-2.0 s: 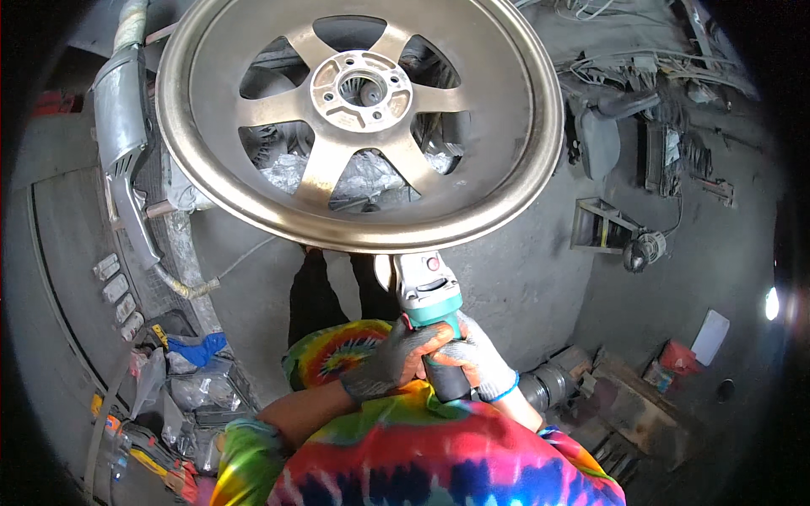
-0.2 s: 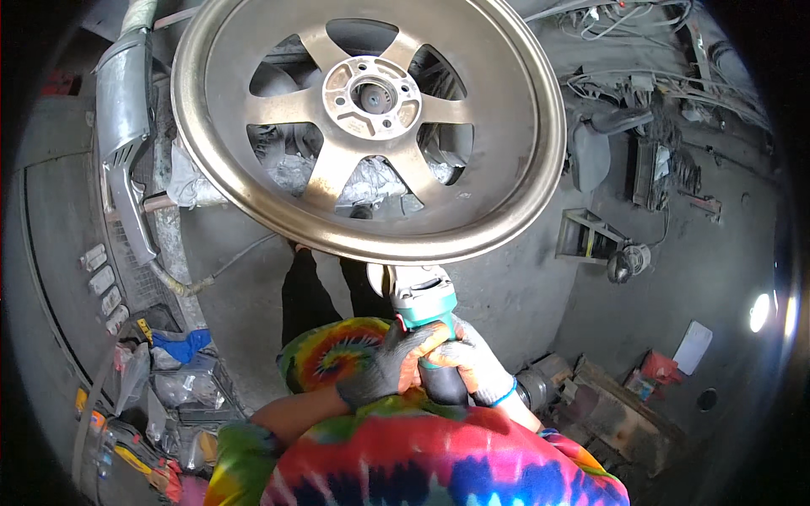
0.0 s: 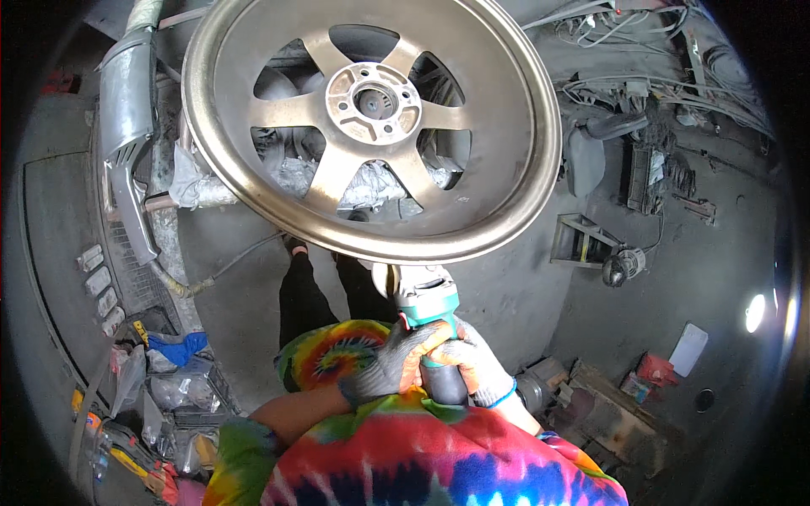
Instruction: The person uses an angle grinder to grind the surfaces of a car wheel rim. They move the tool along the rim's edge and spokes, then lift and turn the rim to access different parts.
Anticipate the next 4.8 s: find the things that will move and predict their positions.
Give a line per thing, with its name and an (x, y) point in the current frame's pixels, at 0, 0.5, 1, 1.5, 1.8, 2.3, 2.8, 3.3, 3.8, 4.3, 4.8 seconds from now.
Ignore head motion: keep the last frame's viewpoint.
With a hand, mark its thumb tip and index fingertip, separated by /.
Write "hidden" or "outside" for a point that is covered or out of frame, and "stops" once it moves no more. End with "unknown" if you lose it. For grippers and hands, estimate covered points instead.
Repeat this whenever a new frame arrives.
teal and silver angle grinder: (429, 311) (425, 310) (426, 310) (425, 310) (426, 309) (416, 311) (419, 310) (413, 311) (405, 313) (413, 311) (429, 311)
left hand: (444, 331)/(448, 327) (440, 332)/(445, 329) (442, 330)/(449, 327) (439, 330)/(447, 329) (437, 327)/(448, 327) (430, 328)/(441, 327) (427, 328)/(440, 326) (427, 330)/(437, 328) (421, 334)/(432, 334) (423, 331)/(435, 331) (444, 330)/(452, 326)
right hand: (435, 350)/(420, 320) (432, 353)/(415, 324) (434, 356)/(417, 322) (431, 356)/(413, 322) (429, 354)/(413, 322) (423, 357)/(408, 328) (422, 358)/(407, 324) (418, 361)/(405, 326) (412, 365)/(398, 331) (418, 364)/(401, 328) (434, 358)/(419, 325)

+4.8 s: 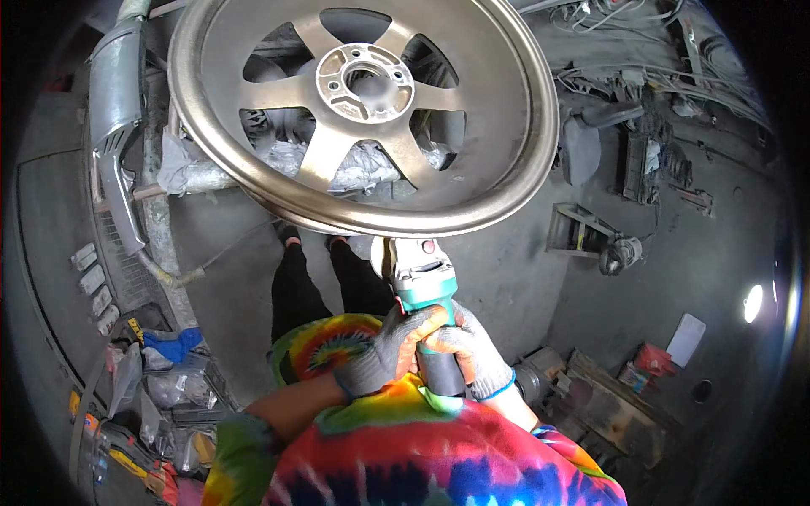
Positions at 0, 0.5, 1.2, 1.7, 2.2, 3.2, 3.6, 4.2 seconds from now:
right hand: (432, 343)/(415, 310) (442, 338)/(425, 308) (457, 320)/(442, 324) (456, 317)/(437, 316) (457, 311)/(439, 320) (458, 311)/(435, 316) (453, 313)/(431, 326) (451, 318)/(433, 324)

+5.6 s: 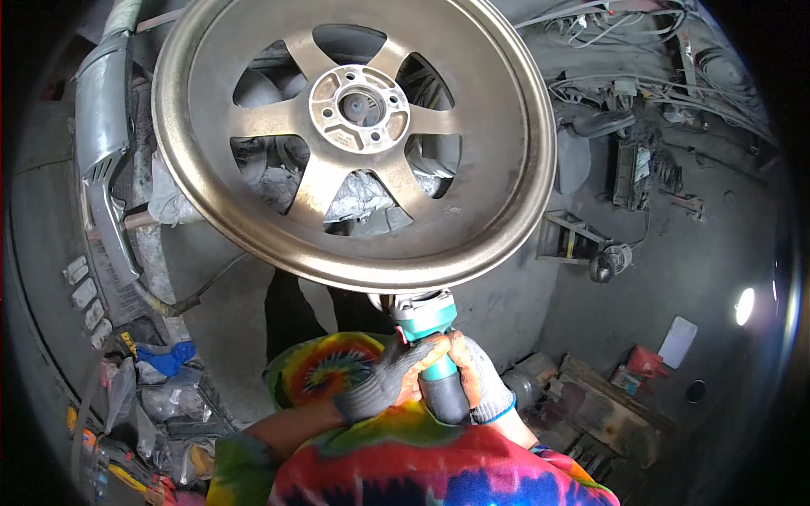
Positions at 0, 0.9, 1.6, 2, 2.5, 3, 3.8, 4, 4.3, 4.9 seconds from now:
teal and silver angle grinder: (429, 328) (373, 341) (355, 332) (358, 328) (365, 330) (369, 327) (409, 331) (425, 335) (424, 335) (420, 339)
left hand: (441, 336)/(444, 345) (358, 391)/(360, 393) (359, 384)/(351, 392) (366, 372)/(360, 378) (367, 371)/(362, 366) (369, 371)/(365, 357) (392, 370)/(400, 366) (435, 366)/(437, 361) (435, 360)/(443, 357) (434, 364)/(445, 365)
right hand: (455, 337)/(430, 347) (420, 403)/(404, 359) (403, 391)/(393, 351) (398, 387)/(390, 344) (410, 386)/(398, 345) (414, 382)/(400, 346) (436, 383)/(418, 339) (435, 389)/(421, 341) (431, 379)/(418, 346) (429, 376)/(420, 339)

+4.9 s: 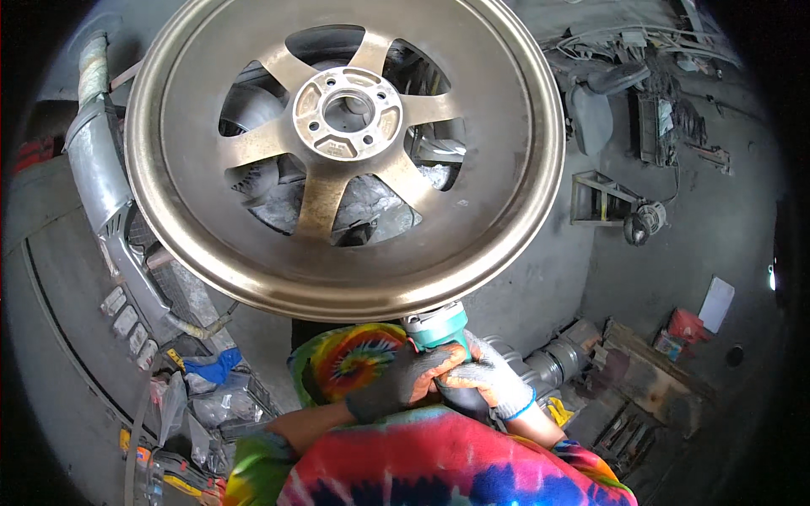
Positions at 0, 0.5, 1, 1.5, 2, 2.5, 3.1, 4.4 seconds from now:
left hand: (458, 359)/(469, 359) (454, 355)/(468, 357) (460, 348)/(477, 349) (467, 339)/(478, 343) (463, 338)/(477, 341) (463, 345)/(473, 347) (461, 346)/(469, 348) (449, 357)/(467, 350)

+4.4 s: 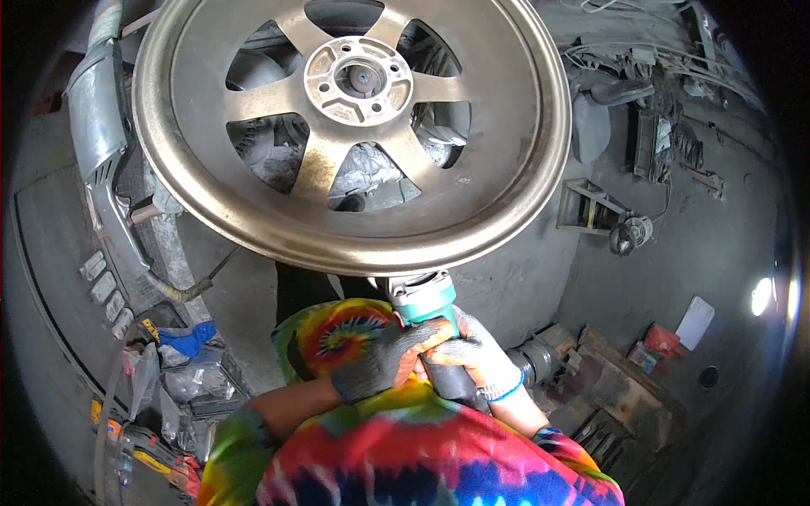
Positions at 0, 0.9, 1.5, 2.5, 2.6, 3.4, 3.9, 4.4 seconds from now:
teal and silver angle grinder: (428, 311) (430, 310) (431, 310) (427, 309) (426, 308) (449, 306) (438, 312) (445, 315)
left hand: (436, 338)/(454, 332) (442, 335)/(457, 329) (445, 329)/(456, 334) (443, 331)/(455, 335) (445, 330)/(455, 332) (465, 325)/(471, 337) (443, 354)/(462, 329) (448, 334)/(465, 332)
right hand: (436, 350)/(426, 317) (434, 351)/(425, 319) (435, 351)/(427, 318) (435, 351)/(423, 324) (434, 350)/(424, 322) (456, 351)/(439, 316) stops

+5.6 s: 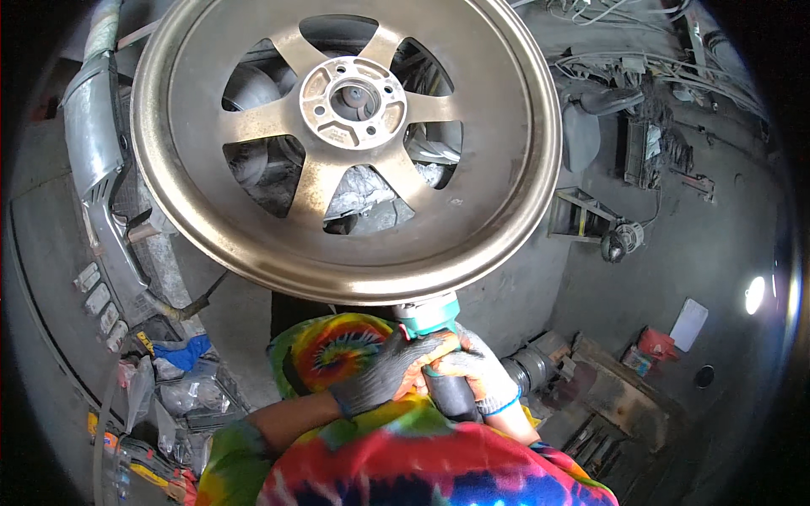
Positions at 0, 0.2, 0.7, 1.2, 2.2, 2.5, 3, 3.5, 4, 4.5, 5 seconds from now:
teal and silver angle grinder: (433, 328) (435, 325) (440, 323) (426, 328) (422, 329) (430, 325) (425, 329) (457, 323) (448, 324) (442, 335) (408, 330)
left hand: (442, 346)/(455, 353) (447, 339)/(462, 345) (449, 336)/(460, 343) (447, 348)/(456, 348) (442, 341)/(450, 354) (439, 340)/(447, 350) (441, 338)/(447, 349) (473, 359)/(473, 360) (443, 350)/(454, 340) (470, 382)/(465, 353) (429, 373)/(429, 348)
right hand: (442, 364)/(429, 335) (441, 360)/(431, 334) (445, 361)/(428, 332) (440, 363)/(425, 335) (432, 366)/(421, 337) (432, 366)/(420, 338) (428, 369)/(413, 338) (460, 377)/(451, 336) (470, 380)/(448, 336) (466, 390)/(443, 341) (431, 384)/(408, 338)

